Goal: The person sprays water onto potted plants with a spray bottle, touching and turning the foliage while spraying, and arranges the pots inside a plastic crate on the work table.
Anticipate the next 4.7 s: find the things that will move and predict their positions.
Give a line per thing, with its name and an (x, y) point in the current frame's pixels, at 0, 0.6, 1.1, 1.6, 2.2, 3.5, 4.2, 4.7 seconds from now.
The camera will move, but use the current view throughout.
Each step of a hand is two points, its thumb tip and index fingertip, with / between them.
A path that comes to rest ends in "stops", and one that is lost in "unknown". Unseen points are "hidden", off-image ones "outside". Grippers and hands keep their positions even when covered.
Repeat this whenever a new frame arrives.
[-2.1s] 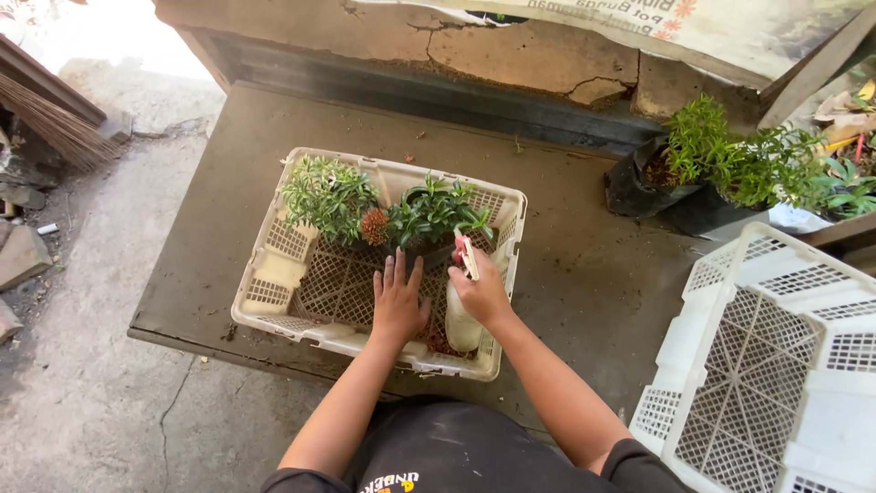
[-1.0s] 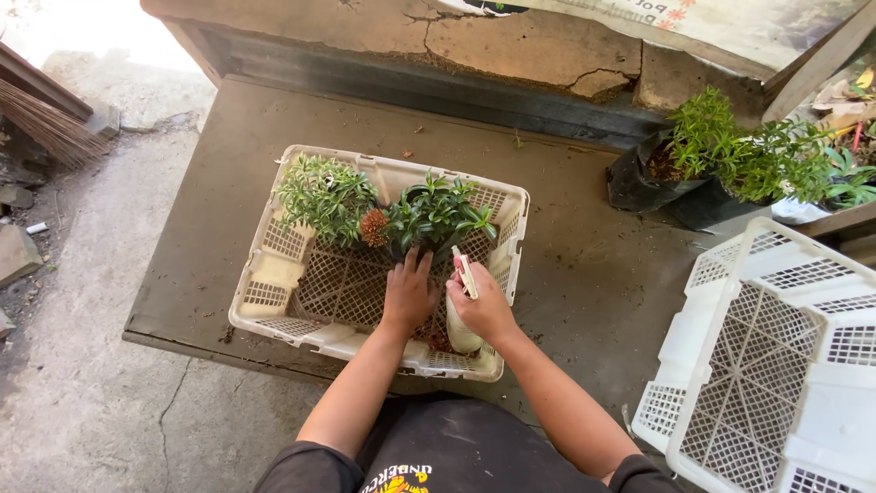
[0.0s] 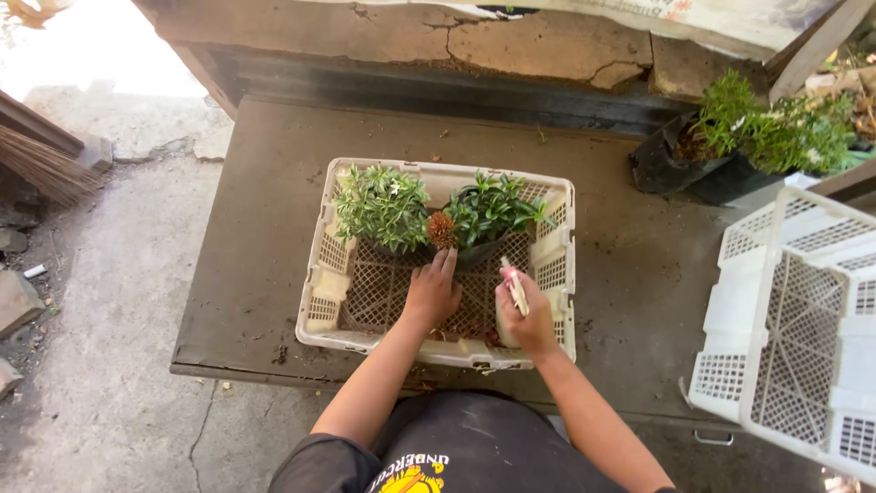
left hand: (456, 286)/(450, 248) (457, 282)/(457, 251) (459, 280)/(458, 245) (458, 281)/(454, 252) (456, 285)/(452, 248) (454, 279)/(450, 248) (457, 283)/(452, 249) (459, 286)/(465, 259)
right hand: (501, 290)/(504, 272) (508, 272)/(516, 252) (498, 273)/(504, 254) (479, 277)/(486, 264) (496, 268)/(500, 255) (513, 278)/(513, 272) (494, 267)/(498, 246) (490, 288)/(488, 268)

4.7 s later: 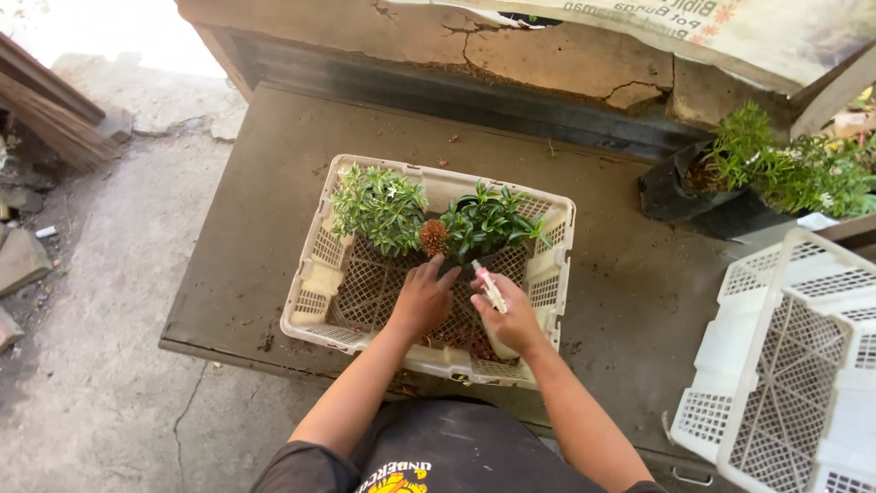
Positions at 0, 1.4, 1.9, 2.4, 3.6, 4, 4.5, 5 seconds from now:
white spray bottle with pink nozzle: (497, 312) (503, 311) (512, 306) (514, 309) (510, 310) (457, 306) (436, 297) (489, 281)
left hand: (447, 293)/(455, 266) (467, 288)/(461, 253) (467, 287)/(463, 247) (466, 288)/(462, 249) (445, 310)/(445, 271) (399, 274)/(401, 244) (397, 273)/(399, 250) (394, 273)/(398, 257)
right hand: (476, 298)/(477, 278) (474, 289)/(477, 285) (493, 276)/(495, 273) (496, 280)/(498, 276) (507, 279)/(506, 259) (483, 268)/(505, 251) (455, 258)/(475, 255) (534, 258)/(543, 236)

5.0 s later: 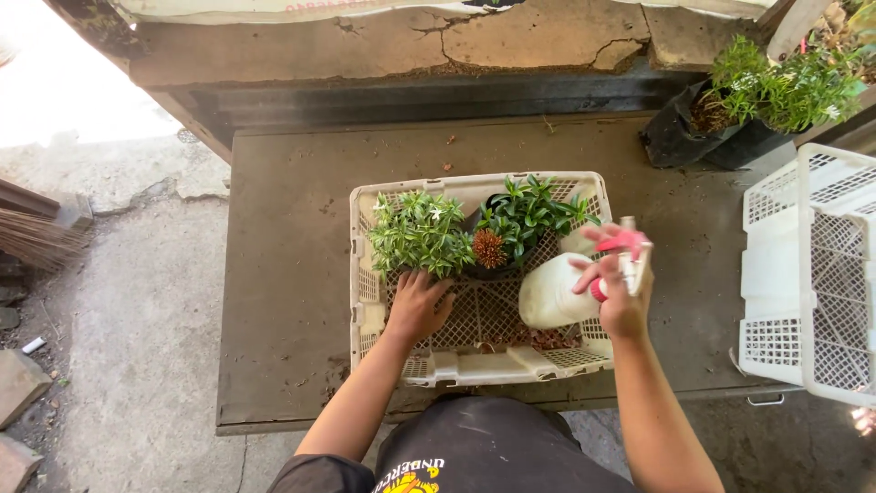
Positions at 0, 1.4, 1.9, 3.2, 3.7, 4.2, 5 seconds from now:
white spray bottle with pink nozzle: (572, 285) (546, 306) (552, 304) (550, 313) (562, 305) (572, 303) (572, 300)
left hand: (450, 297)/(449, 280) (491, 298)/(490, 262) (489, 297)/(490, 268) (494, 287)/(496, 271) (528, 327)/(512, 296) (513, 317)/(498, 291) (513, 288)/(504, 252)
right hand: (617, 252)/(613, 227) (516, 286)/(519, 279) (535, 279)/(534, 261) (529, 294)/(528, 282) (541, 289)/(537, 268) (552, 293)/(543, 270) (549, 284)/(540, 263)

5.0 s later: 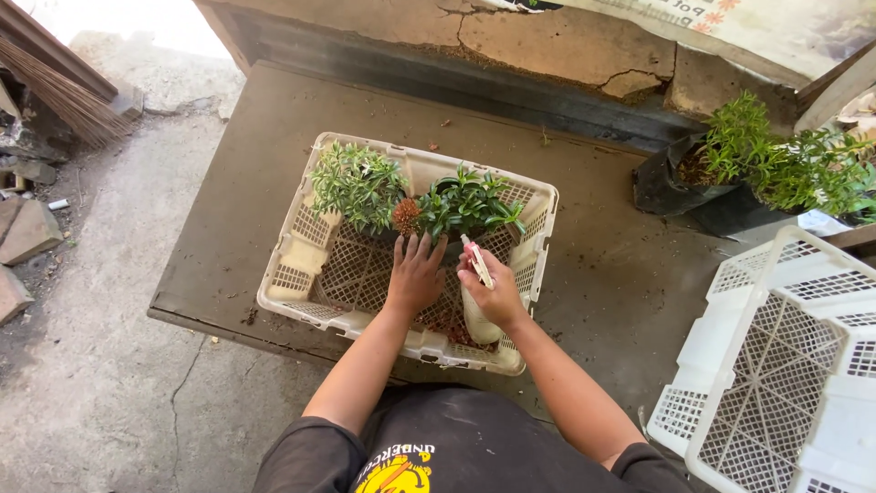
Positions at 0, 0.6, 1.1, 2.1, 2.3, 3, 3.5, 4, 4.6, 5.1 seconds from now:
white spray bottle with pink nozzle: (479, 297) (482, 296) (480, 297) (470, 305) (473, 307) (467, 297) (418, 287) (422, 286) (416, 284) (439, 281)
left hand: (441, 272)/(443, 235) (441, 270)/(439, 237) (444, 261)/(435, 232) (425, 227)/(422, 201) (424, 228)/(423, 203) (412, 214)/(413, 203) (414, 220)/(417, 201) (430, 236)/(429, 208) (409, 239)/(417, 204) (424, 224)/(428, 195)
right hand: (462, 273)/(464, 253) (468, 273)/(469, 251) (460, 280)/(465, 259) (464, 294)/(472, 269) (474, 292)/(487, 267) (460, 286)/(475, 264) (419, 270)/(435, 266) (427, 271)/(443, 254) (418, 272)/(436, 253) (429, 272)/(441, 252)

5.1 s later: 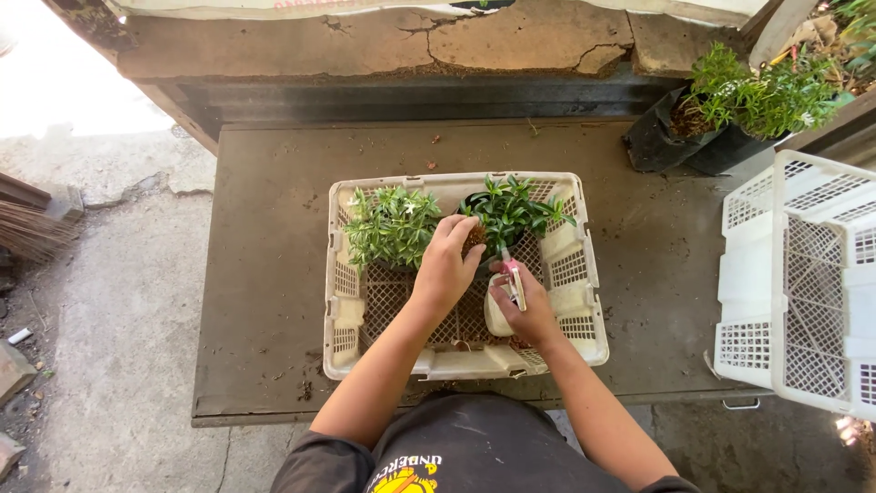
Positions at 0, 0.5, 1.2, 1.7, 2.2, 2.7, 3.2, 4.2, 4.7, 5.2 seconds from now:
white spray bottle with pink nozzle: (504, 296) (508, 297) (522, 289) (546, 286) (531, 301) (514, 301) (437, 305) (440, 312) (432, 312) (431, 313)
left hand: (480, 247)/(475, 218) (482, 231)/(457, 208) (491, 224)/(492, 203) (459, 226)/(470, 213) (450, 221)/(473, 215) (463, 254)/(457, 232) (382, 272)/(348, 230) (394, 295)/(368, 243) (391, 289)/(360, 240) (391, 287)/(360, 239)
right hand: (492, 291)/(495, 267) (498, 301)/(499, 274) (517, 291)/(517, 269) (528, 287)/(525, 252) (515, 292)/(519, 283) (499, 294)/(506, 274) (431, 288)/(436, 282) (423, 295)/(425, 286) (417, 319)/(422, 283) (417, 321)/(420, 304)

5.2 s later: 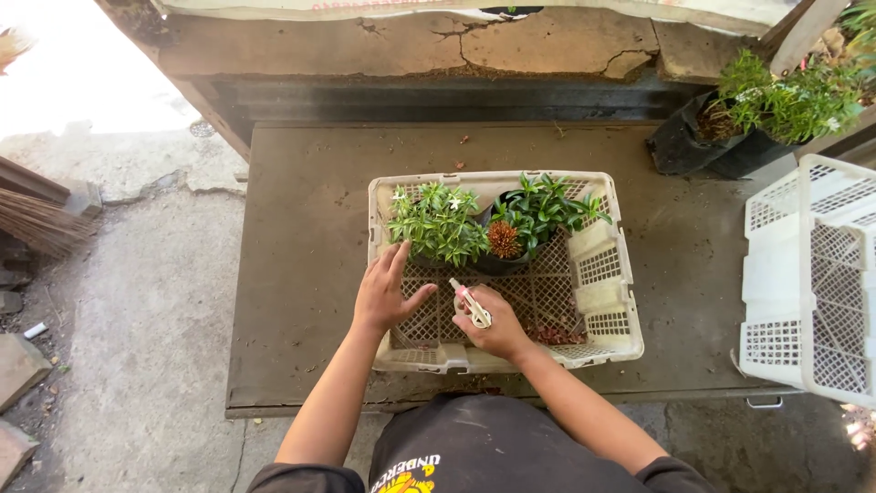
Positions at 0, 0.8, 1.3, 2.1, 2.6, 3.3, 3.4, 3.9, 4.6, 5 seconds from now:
left hand: (434, 285)/(404, 238) (425, 282)/(401, 245) (428, 281)/(407, 240) (419, 276)/(397, 236) (410, 267)/(397, 257) (407, 269)/(401, 250) (404, 269)/(402, 251) (413, 267)/(405, 257) stops
right hand: (457, 319)/(460, 302) (458, 298)/(460, 296) (444, 290)/(445, 283) (453, 295)/(449, 284) (452, 296)/(450, 285) (451, 301)/(452, 290) (454, 302)/(454, 291) (446, 300)/(449, 293) stops

